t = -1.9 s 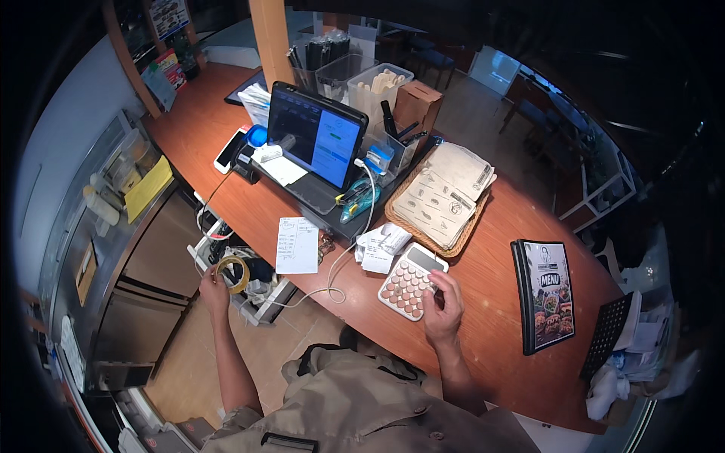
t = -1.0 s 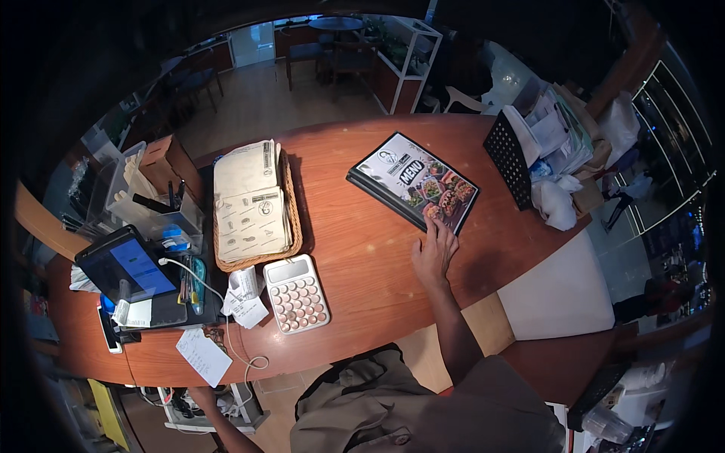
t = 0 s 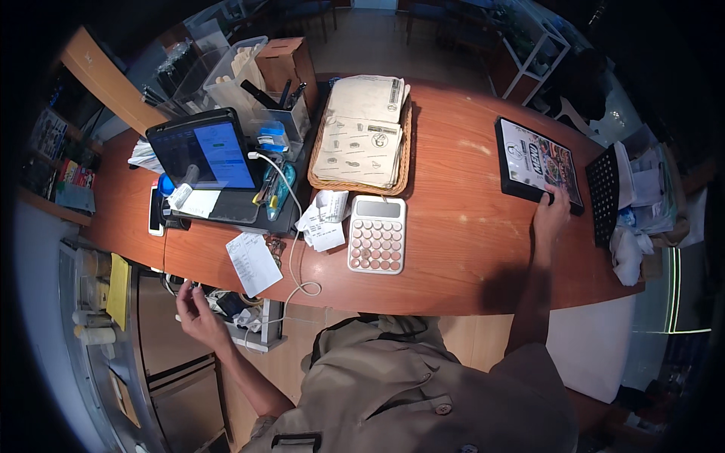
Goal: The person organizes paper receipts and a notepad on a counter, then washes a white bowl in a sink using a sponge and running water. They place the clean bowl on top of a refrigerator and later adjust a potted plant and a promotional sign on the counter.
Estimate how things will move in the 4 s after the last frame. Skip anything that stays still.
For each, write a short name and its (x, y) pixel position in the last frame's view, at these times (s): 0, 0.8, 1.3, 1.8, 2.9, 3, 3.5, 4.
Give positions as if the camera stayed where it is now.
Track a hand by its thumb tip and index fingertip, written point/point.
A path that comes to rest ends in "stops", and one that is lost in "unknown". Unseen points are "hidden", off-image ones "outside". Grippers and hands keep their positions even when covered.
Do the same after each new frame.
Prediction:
white calculator: (377, 234) (384, 237) (383, 240) (383, 240) (379, 228) (382, 229) (349, 264) (340, 212)
bunch of paper receipts: (324, 220) (324, 220) (324, 220) (324, 220) (324, 220) (324, 220) (332, 215) (402, 204)
left hand: (196, 288)/(191, 280) (331, 223)/(328, 214) (324, 222)/(318, 213) (337, 250)/(322, 237) (399, 258)/(357, 229) (398, 255)/(359, 227) (375, 289)/(336, 269) (360, 243)/(325, 215)
right hand: (542, 193)/(542, 186) (384, 249)/(382, 221) (396, 168)/(408, 151) (497, 171)/(518, 147) (429, 237)/(419, 221) (408, 243)/(397, 229) (342, 205)/(341, 212) (420, 181)/(419, 197)

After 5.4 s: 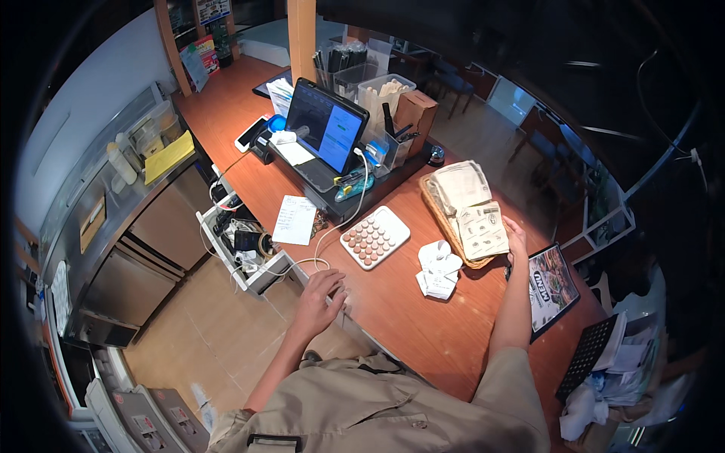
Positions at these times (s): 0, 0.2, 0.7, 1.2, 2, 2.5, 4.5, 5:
white calculator: (375, 238) (375, 238) (383, 229) (383, 226) (383, 226) (383, 226) hidden hidden
black menu book: (549, 290) (549, 290) (549, 290) (549, 290) (544, 287) (549, 272) hidden hidden
wicker basket of paper bags: (466, 212) (449, 200) (455, 196) (455, 196) (455, 196) (455, 196) hidden hidden
bunch of paper receipts: (438, 270) (438, 270) (438, 270) (425, 233) (432, 234) (432, 234) hidden hidden
left hand: (344, 295)/(341, 276) (368, 278)/(364, 247) (376, 260)/(367, 226) (372, 266)/(364, 238) outside/(375, 433) outside unknown
right hand: (502, 228)/(500, 216) (490, 207)/(487, 197) (470, 274)/(464, 257) (437, 228)/(432, 234) (519, 295)/(520, 282) (535, 301)/(532, 290) (170, 173)/(172, 170) (206, 152)/(213, 147)

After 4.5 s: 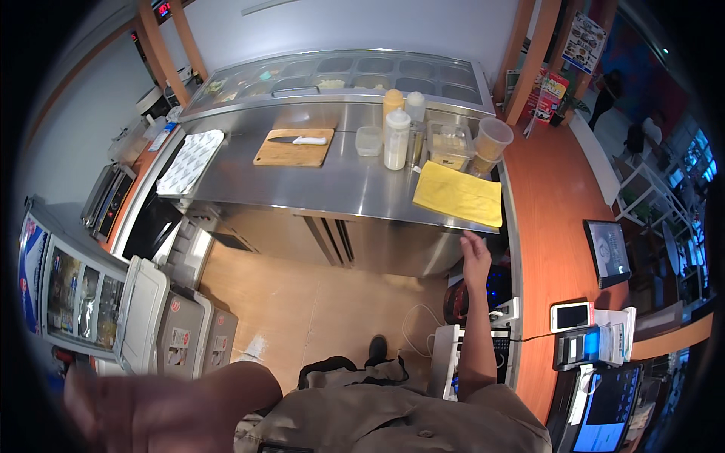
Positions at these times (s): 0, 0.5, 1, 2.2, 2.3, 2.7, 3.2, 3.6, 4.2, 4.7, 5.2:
yellow cloth: (459, 194) (461, 196) (464, 195) (453, 208) (451, 207) (438, 207) hidden hidden hidden hidden hidden
right hand: (464, 242)/(465, 235) (496, 226)/(505, 226) (503, 229)/(507, 232) (458, 205)/(468, 193) (464, 204)/(473, 191) (437, 190)/(441, 180) (251, 234)/(264, 239) (214, 286)/(218, 287) (242, 249)/(244, 251) (227, 303)/(231, 302) (218, 376)/(220, 375)

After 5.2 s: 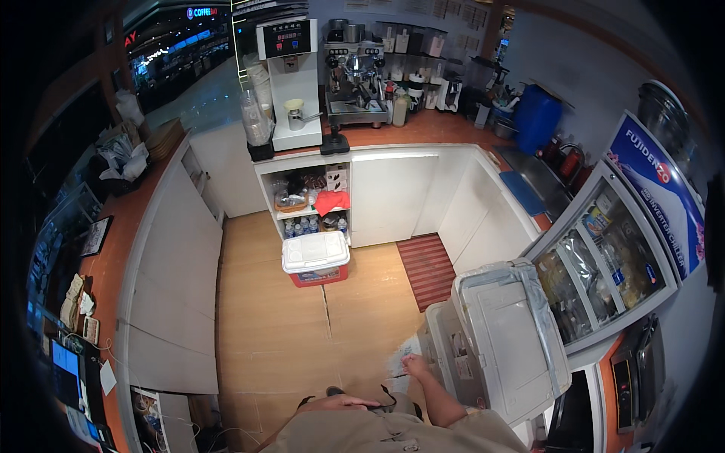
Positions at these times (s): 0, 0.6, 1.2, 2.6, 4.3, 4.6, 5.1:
white bowl: hidden hidden hidden (520, 160) (524, 204) (523, 198) (524, 196)
left hand: (370, 410)/(380, 409) (303, 326)/(312, 321) (305, 233)/(312, 228) (508, 160)/(510, 160) (519, 193)/(517, 199) (522, 187)/(524, 195) (523, 187)/(523, 193)
right hand: (402, 361)/(401, 362) (364, 341)/(366, 344) (346, 269)/(346, 271) (566, 186)/(573, 192) (523, 193)/(526, 197) (521, 191)/(522, 192) (516, 192)/(517, 196)

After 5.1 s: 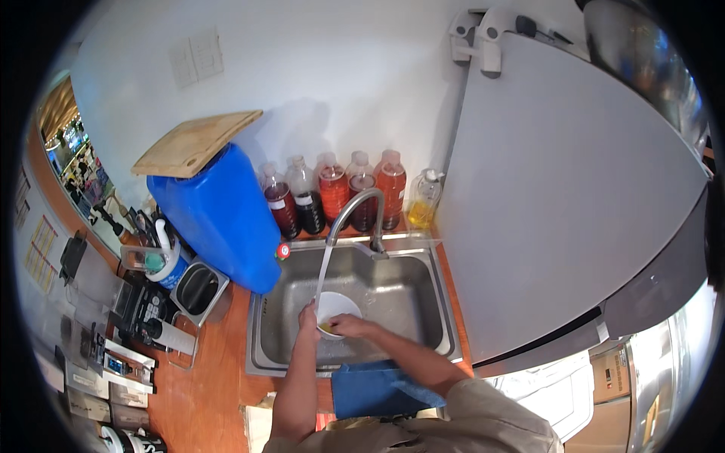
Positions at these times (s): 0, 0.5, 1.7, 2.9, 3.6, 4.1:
white bowl: (336, 314) (346, 309) (348, 330) stops
yellow and green sponge: (327, 326) (332, 322) (336, 324) (351, 309) (326, 302) (324, 308)
bottle of yellow dish soap: (425, 200) (425, 200) (423, 198) (387, 293) (420, 230) (427, 210)
left hand: (316, 300)/(323, 299) (326, 297)/(330, 301) (330, 309)/(331, 312) (332, 292)/(351, 289) (322, 289)/(325, 287) (317, 295)/(312, 294)
right hand: (329, 329)/(331, 325) (331, 330)/(333, 319) (421, 199)/(442, 184) (391, 308)/(373, 288) (408, 236)/(412, 206) (429, 210)/(444, 199)

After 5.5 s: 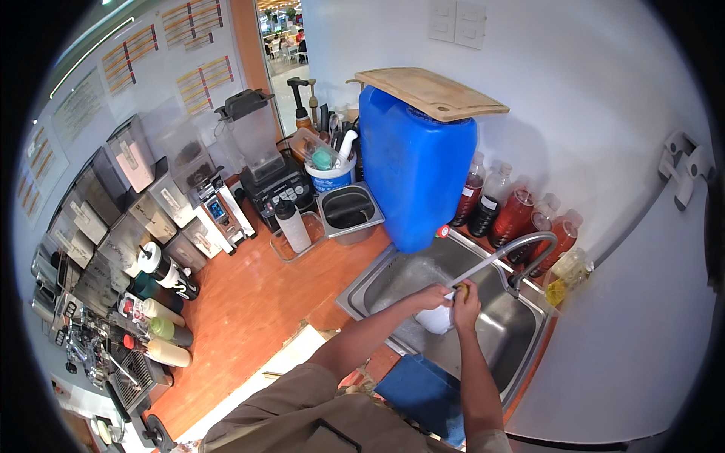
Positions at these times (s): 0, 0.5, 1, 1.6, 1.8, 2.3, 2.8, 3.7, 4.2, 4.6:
white bowl: (437, 314) (451, 309) (446, 314) (464, 304) (445, 312) (439, 291) (445, 301) (436, 324) (442, 308) (440, 309)
yellow and green sponge: (462, 291) (461, 288) (460, 285) (492, 299) (459, 290) (459, 298) (474, 307) (453, 301) (440, 319) (437, 307)
left hand: (450, 306)/(450, 306) (454, 282)/(459, 290) (448, 266)/(454, 282) (456, 274)/(460, 277) (451, 277)/(457, 279) (432, 258)/(432, 264) (438, 267)/(439, 275) (442, 276)/(436, 278) (437, 284)/(441, 285) (435, 283)/(438, 282)
right hand: (459, 289)/(462, 284) (473, 285)/(472, 285) (462, 288)/(464, 279) (490, 293)/(483, 284) (462, 287)/(467, 274) (463, 296)/(466, 292) (467, 308)/(469, 308) (446, 301)/(454, 308) (444, 319)/(447, 318) (441, 316)/(442, 309)

